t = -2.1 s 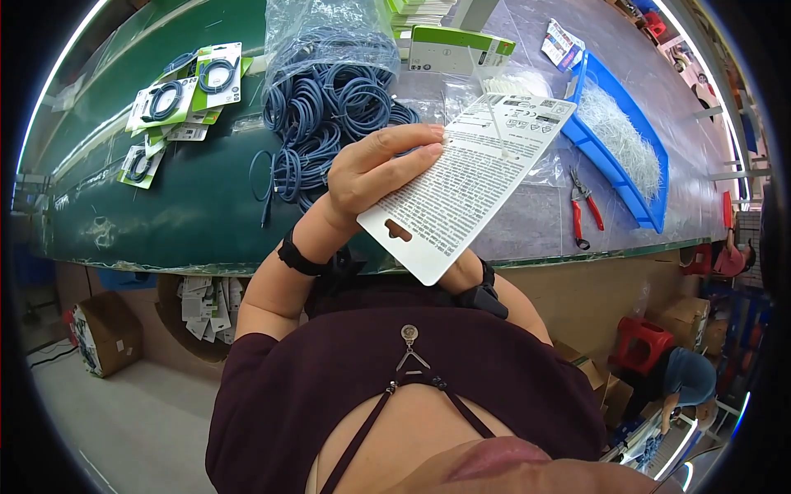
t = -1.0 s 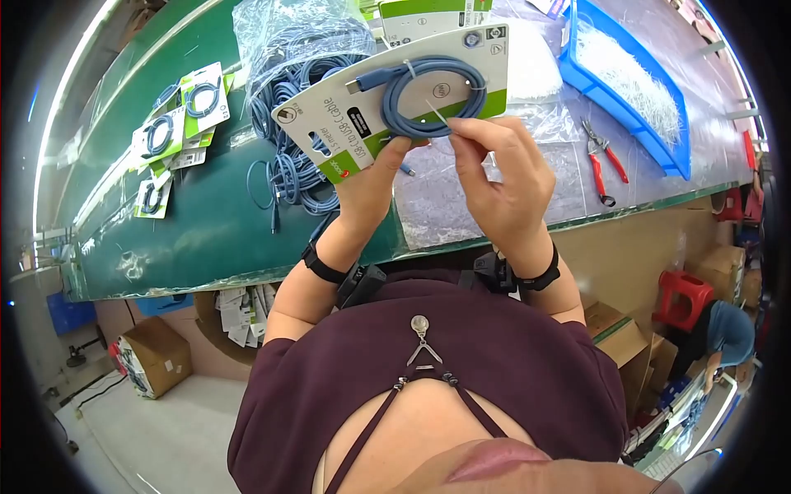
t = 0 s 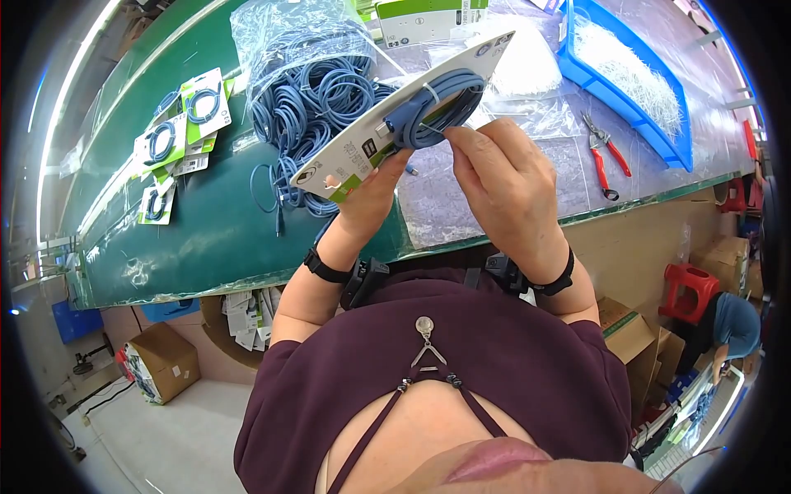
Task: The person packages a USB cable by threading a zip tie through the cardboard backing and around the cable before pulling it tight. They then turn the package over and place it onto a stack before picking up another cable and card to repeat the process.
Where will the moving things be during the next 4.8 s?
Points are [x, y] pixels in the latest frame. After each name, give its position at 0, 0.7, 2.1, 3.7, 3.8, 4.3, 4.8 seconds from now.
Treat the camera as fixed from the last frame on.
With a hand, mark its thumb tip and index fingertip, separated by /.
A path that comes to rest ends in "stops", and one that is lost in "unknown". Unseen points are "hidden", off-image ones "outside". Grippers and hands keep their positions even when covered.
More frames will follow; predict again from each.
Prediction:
green and white card with coiled blue USB cable: [403, 114] [462, 173] [462, 181] [456, 181] [456, 181] [463, 186] [428, 125]
white zip tie: [433, 130] hidden hidden hidden hidden hidden [440, 166]
left hand: [405, 159]/[411, 135] [421, 169]/[421, 151] [422, 173]/[423, 159] [422, 178]/[420, 151] [422, 179]/[420, 153] [423, 179]/[424, 163] [405, 158]/[404, 123]
right hand: [463, 149]/[455, 133] [461, 158]/[460, 136] [469, 173]/[469, 157] [465, 180]/[464, 165] [466, 181]/[464, 167] [465, 170]/[464, 157] [458, 138]/[464, 108]

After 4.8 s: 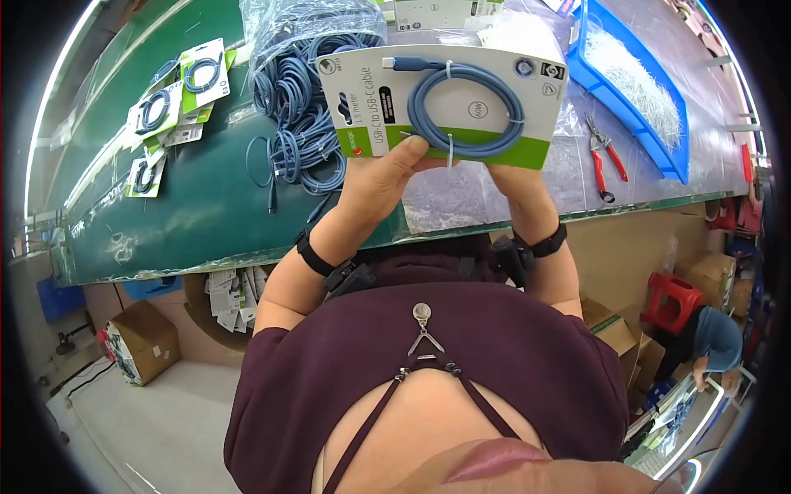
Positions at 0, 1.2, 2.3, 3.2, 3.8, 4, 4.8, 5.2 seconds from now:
green and white card with coiled blue USB cable: [442, 106] [438, 119] [413, 92] [357, 76] [396, 83] [409, 80] [453, 76] [456, 89]
white zip tie: [450, 149] [457, 150] [413, 128] [345, 97] [382, 102] [391, 96] hidden hidden
left hand: [418, 136]/[418, 102] [416, 146]/[445, 134] [430, 137]/[421, 119] [371, 99]/[367, 83] [403, 107]/[401, 95] [409, 100]/[416, 89] [438, 105]/[458, 94] [428, 101]/[459, 100]
right hand: [470, 123]/[480, 94] [449, 133]/[452, 106] [468, 111]/[482, 92] [509, 98]/[516, 88] [494, 121]/[499, 117] [500, 121]/[503, 118] [508, 123]/[516, 124] [497, 116]/[500, 111]

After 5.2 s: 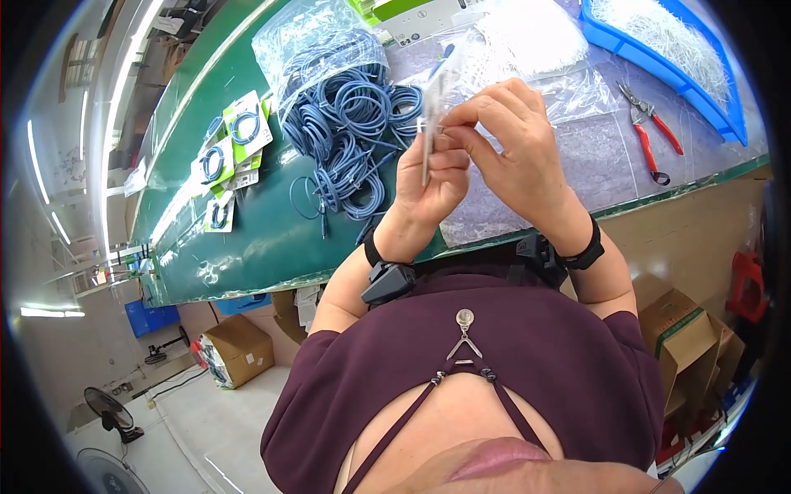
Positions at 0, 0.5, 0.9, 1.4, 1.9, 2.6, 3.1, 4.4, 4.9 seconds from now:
green and white card with coiled blue USB cable: [435, 105] [445, 97] [404, 92] [422, 124] [489, 186] [485, 225] [488, 234] [380, 81] [390, 75]
white zip tie: hidden [420, 118] [397, 123] hidden hidden hidden hidden [383, 123] [392, 128]
white zip tie: [439, 126] [473, 127] [470, 139] [442, 134] [408, 130] [398, 168] [406, 162] [414, 125] [412, 127]
left hand: [411, 126]/[441, 116] [428, 122]/[456, 103] [422, 126]/[418, 102] [442, 157]/[429, 133] [444, 174]/[417, 145] [443, 191]/[412, 165] [432, 193]/[422, 173] [408, 130]/[388, 110] [413, 134]/[386, 112]
right hand: [470, 126]/[464, 122] [489, 126]/[493, 93] [509, 116]/[501, 94] [474, 142]/[461, 131] [496, 143]/[477, 127] [486, 146]/[463, 120] [490, 170]/[485, 126] [445, 132]/[429, 124] [438, 135]/[425, 127]

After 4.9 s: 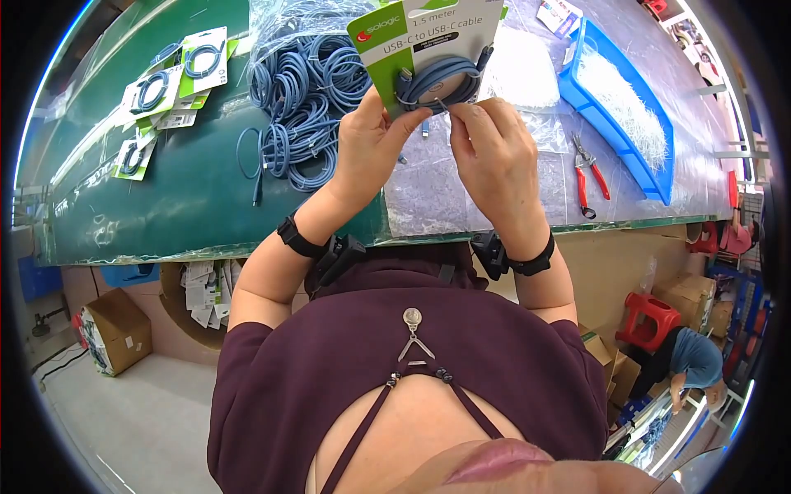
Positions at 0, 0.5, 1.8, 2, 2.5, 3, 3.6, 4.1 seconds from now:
green and white card with coiled blue USB cable: [430, 54] [437, 60] [412, 76] [420, 85] [415, 82] [399, 77] [399, 91] [376, 89]
white zip tie: [407, 101] [405, 107] [387, 103] [391, 110] [389, 109] [373, 100] [376, 115] [353, 114]
white zip tie: [441, 105] [438, 107] [436, 138] [439, 147] [434, 145] [424, 129] [424, 143] [393, 142]
left hand: [424, 114]/[407, 84] [422, 117]/[409, 86] [408, 123]/[410, 91] [411, 131]/[413, 97] [408, 130]/[408, 97] [391, 115]/[398, 93] [387, 130]/[393, 109] [368, 128]/[371, 109]
right hand: [460, 121]/[458, 110] [456, 122]/[453, 112] [441, 131]/[442, 116] [441, 127]/[440, 104] [436, 138]/[437, 101] [434, 130]/[434, 103] [420, 134]/[417, 110] [434, 82]/[439, 43]

